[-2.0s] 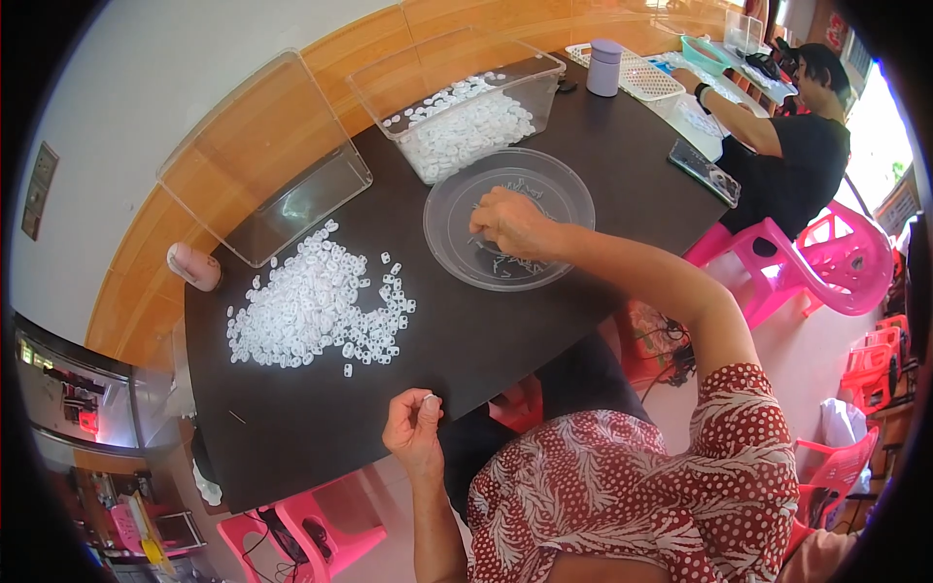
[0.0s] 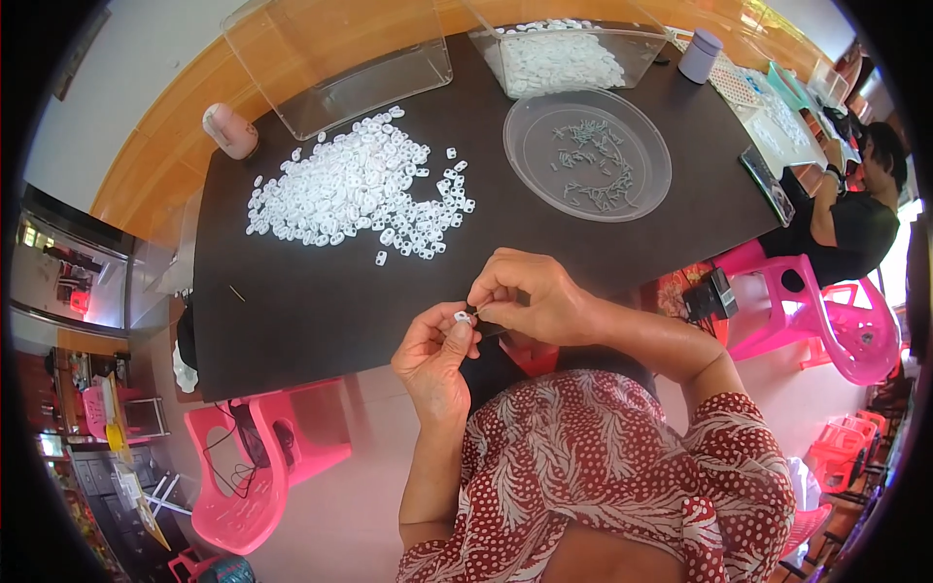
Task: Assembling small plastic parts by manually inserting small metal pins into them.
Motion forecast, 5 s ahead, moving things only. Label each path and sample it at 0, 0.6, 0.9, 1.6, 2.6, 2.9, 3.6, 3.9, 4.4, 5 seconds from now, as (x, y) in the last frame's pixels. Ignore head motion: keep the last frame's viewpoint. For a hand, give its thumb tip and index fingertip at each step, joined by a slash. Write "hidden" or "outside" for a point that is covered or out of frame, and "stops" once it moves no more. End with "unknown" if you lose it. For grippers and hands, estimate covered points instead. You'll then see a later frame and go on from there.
small white plastic part: (462, 316) (461, 324) (462, 325) (449, 324) (394, 322) (394, 319) (418, 317) (428, 319) stops
small metal pin: (475, 313) (471, 323) (472, 324) (457, 323) (402, 318) (401, 315) (424, 311) (434, 312) (438, 313) hidden
small white plastic part: hidden hidden hidden hidden hidden hidden (430, 289) (435, 298) (439, 302) (438, 309)
left hand: (464, 317)/(457, 302) (461, 325)/(461, 321) (463, 327)/(462, 322) (450, 325)/(451, 321) (391, 323)/(388, 311) (393, 322)/(390, 309) (414, 320)/(411, 307) (426, 322)/(420, 307) (431, 324)/(424, 312) (432, 325)/(426, 313)
right hand: (485, 314)/(483, 303) (484, 322)/(480, 313) (482, 321)/(479, 314) (467, 322)/(467, 314) (409, 228)/(405, 228) (397, 230)/(395, 226) (439, 289)/(432, 282) (449, 299)/(440, 289) (450, 302)/(442, 294) (449, 311)/(441, 302)

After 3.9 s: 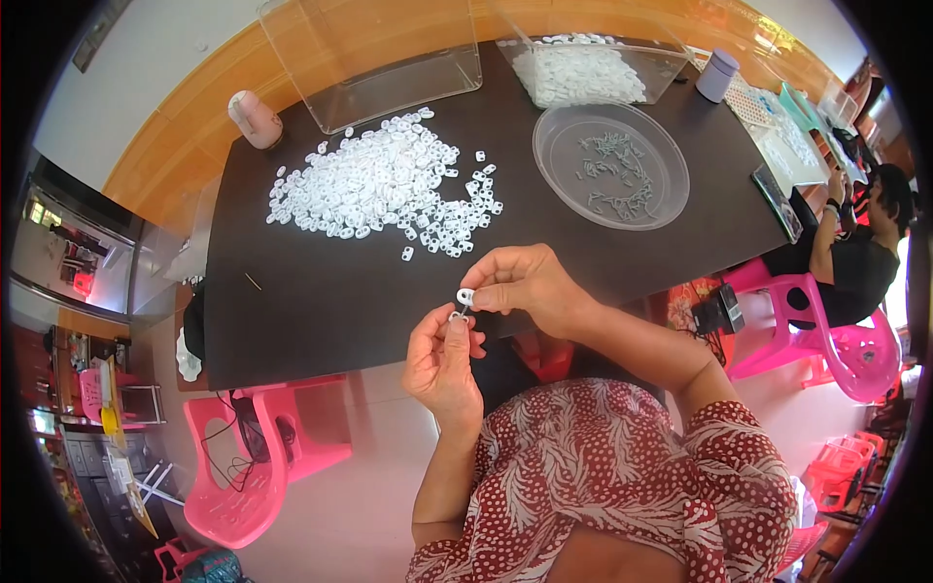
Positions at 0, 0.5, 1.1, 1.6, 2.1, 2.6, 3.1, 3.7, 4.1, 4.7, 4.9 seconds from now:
small white plastic part: (456, 316) (460, 319) (463, 319) (460, 317) (469, 314) (472, 317) (473, 325) (474, 331) (475, 333) (473, 338) (471, 340)
small white plastic part: (465, 296) (469, 300) (467, 308) (463, 311) (472, 310) (474, 314) (474, 323) (474, 329) (475, 331) (473, 335) (471, 337)
left hand: (455, 320)/(448, 305) (460, 322)/(453, 310) (460, 323)/(455, 311) (457, 319)/(450, 302) (457, 316)/(455, 298) (461, 320)/(460, 301) (463, 329)/(458, 312) (460, 338)/(458, 321) (461, 338)/(461, 322) (458, 347)/(458, 330) (460, 348)/(459, 332)
right hand: (479, 297)/(470, 287) (480, 301)/(472, 292) (478, 310)/(471, 301) (479, 318)/(468, 304) (481, 321)/(475, 298) (482, 328)/(479, 300) (481, 331)/(477, 307) (479, 341)/(477, 310) (480, 343)/(480, 312) (479, 345)/(477, 318) (479, 346)/(477, 321)

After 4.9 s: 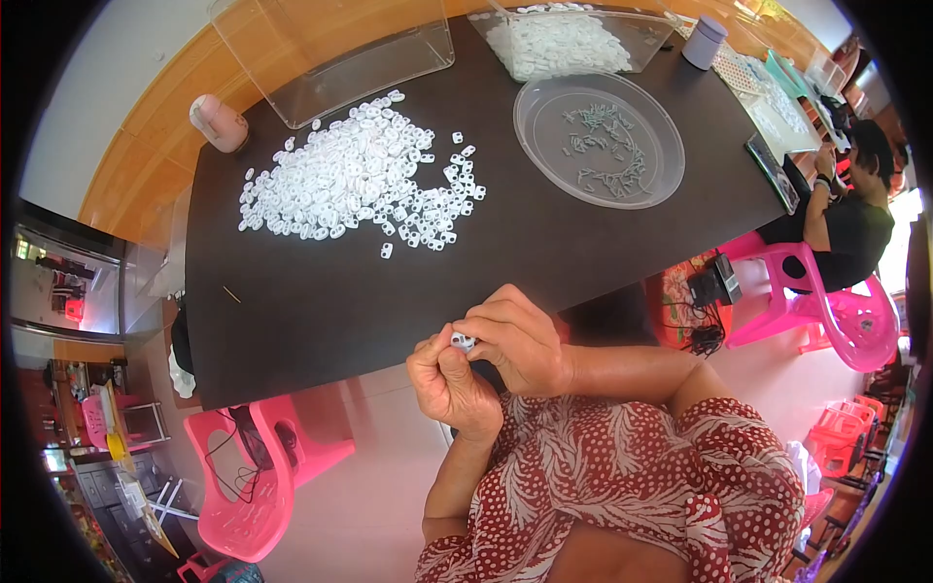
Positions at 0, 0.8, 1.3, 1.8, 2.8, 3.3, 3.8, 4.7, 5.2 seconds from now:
small white plastic part: (462, 343) (463, 321) outside hidden hidden hidden hidden hidden hidden
small white plastic part: (462, 340) (465, 318) outside hidden hidden hidden hidden hidden hidden
small white plastic part: hidden hidden hidden hidden (454, 289) (454, 289) (443, 284) (467, 293) (467, 303)
left hand: (450, 353)/(448, 334) (440, 330)/(440, 309) (393, 253)/(388, 250) (392, 280)/(391, 271) (451, 289)/(447, 285) (452, 289)/(448, 285) (440, 283)/(434, 278) (462, 293)/(464, 289) (464, 303)/(465, 299)
right hand: (471, 347)/(466, 323) (472, 322)/(470, 303) outside (585, 118)/(580, 117) (564, 154)/(555, 147) (553, 140)/(551, 136) (547, 160)/(551, 156) (479, 278)/(476, 273) (487, 295)/(482, 281)

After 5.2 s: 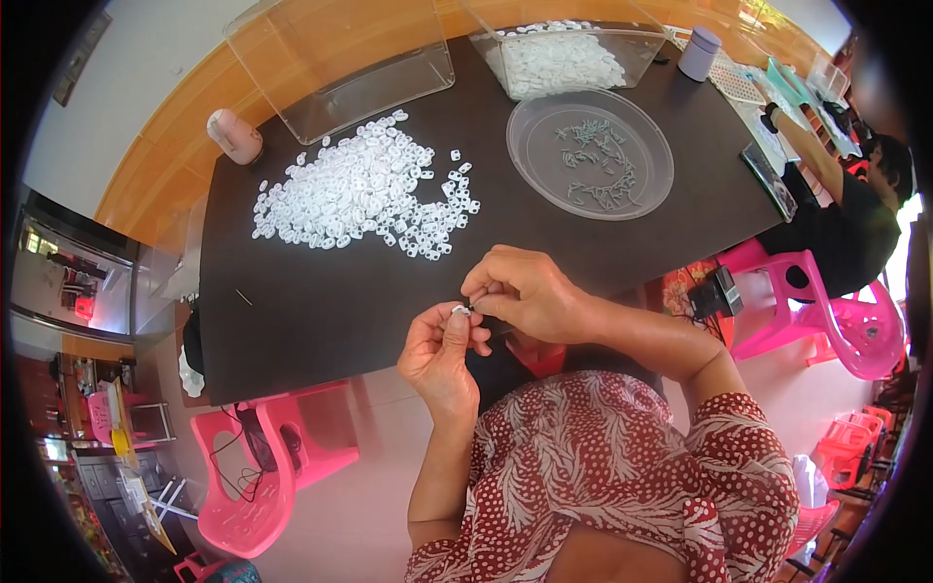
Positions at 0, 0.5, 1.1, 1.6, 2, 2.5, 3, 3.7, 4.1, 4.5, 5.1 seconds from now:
small white plastic part: (461, 310) (462, 314) (461, 318) (455, 314) (423, 297) (419, 296) (416, 296) (440, 305) (442, 308) stops
small metal pin: (471, 308) (473, 314) (468, 317) (447, 303) (432, 293) (427, 291) (425, 291) (447, 299) hidden hidden hidden
small white plastic part: hidden hidden hidden hidden hidden hidden (415, 190) (448, 286) (446, 294) (446, 301) (447, 307)
left hand: (457, 310)/(459, 306) (460, 317)/(461, 313) (459, 322)/(461, 316) (454, 318)/(456, 312) (422, 299)/(423, 296) (417, 299)/(417, 292) (416, 298)/(415, 291) (441, 310)/(435, 298) unknown
right hand: (479, 303)/(474, 290) (479, 311)/(475, 299) (472, 317)/(471, 306) (471, 312)/(478, 311) (453, 245)/(450, 238) (427, 185)/(417, 181) (428, 196)/(425, 193) (455, 280)/(446, 280) (455, 288)/(448, 287) (457, 296)/(447, 290) (463, 308)/(455, 301)

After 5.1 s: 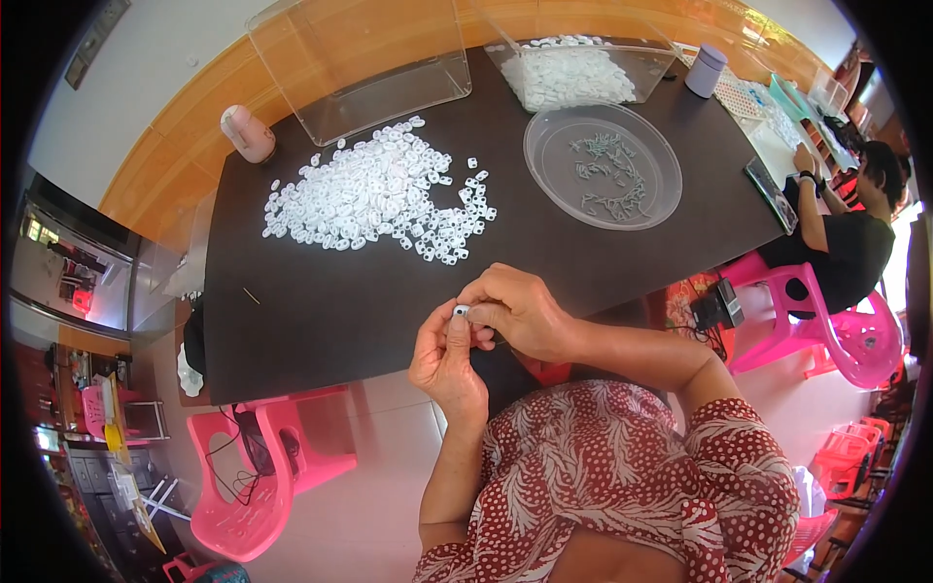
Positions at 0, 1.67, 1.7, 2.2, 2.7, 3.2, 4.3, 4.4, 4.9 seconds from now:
small white plastic part: (459, 315) (462, 339) (462, 340) (462, 342) (465, 345) (464, 337) hidden hidden hidden
small white plastic part: (461, 310) (462, 335) (462, 335) (462, 338) (465, 342) (464, 334) hidden hidden hidden
left hand: (457, 317)/(454, 302) (447, 346)/(446, 332) (445, 345)/(445, 333) (446, 352)/(446, 328) (450, 357)/(454, 339) (452, 345)/(457, 330) (401, 251)/(403, 244) (401, 254)/(403, 247) (394, 261)/(391, 255)
right hand: (477, 312)/(469, 305) (467, 355)/(467, 323) (467, 355)/(466, 323) (467, 351)/(468, 325) (464, 348)/(469, 328) (467, 336)/(470, 322) (558, 80)/(557, 69) (569, 90)/(567, 80) (576, 159)/(574, 156)

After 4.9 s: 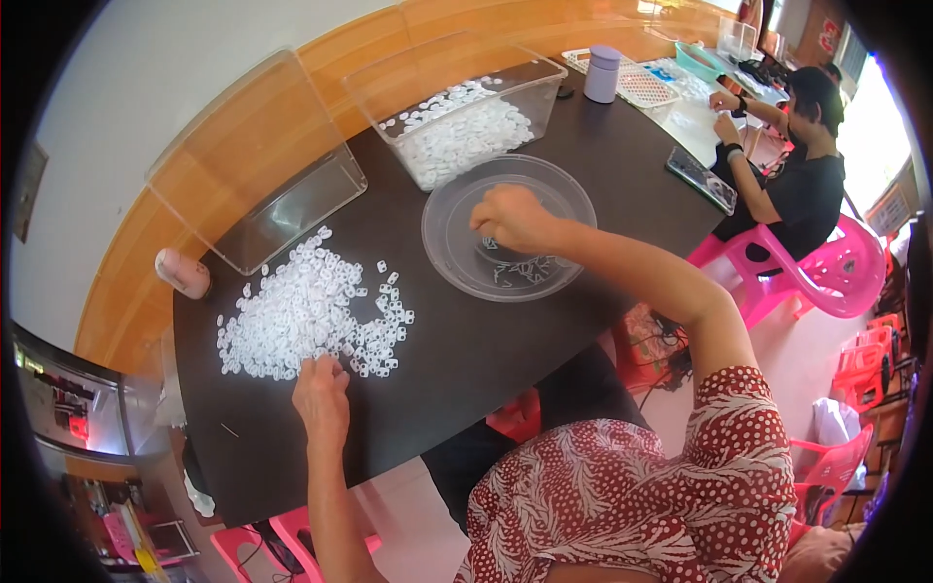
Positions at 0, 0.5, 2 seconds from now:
left hand: (340, 377)/(335, 373) (342, 379)/(333, 374) (429, 424)/(430, 421)
right hand: (481, 229)/(478, 226) (453, 261)/(449, 260) (451, 416)/(443, 405)

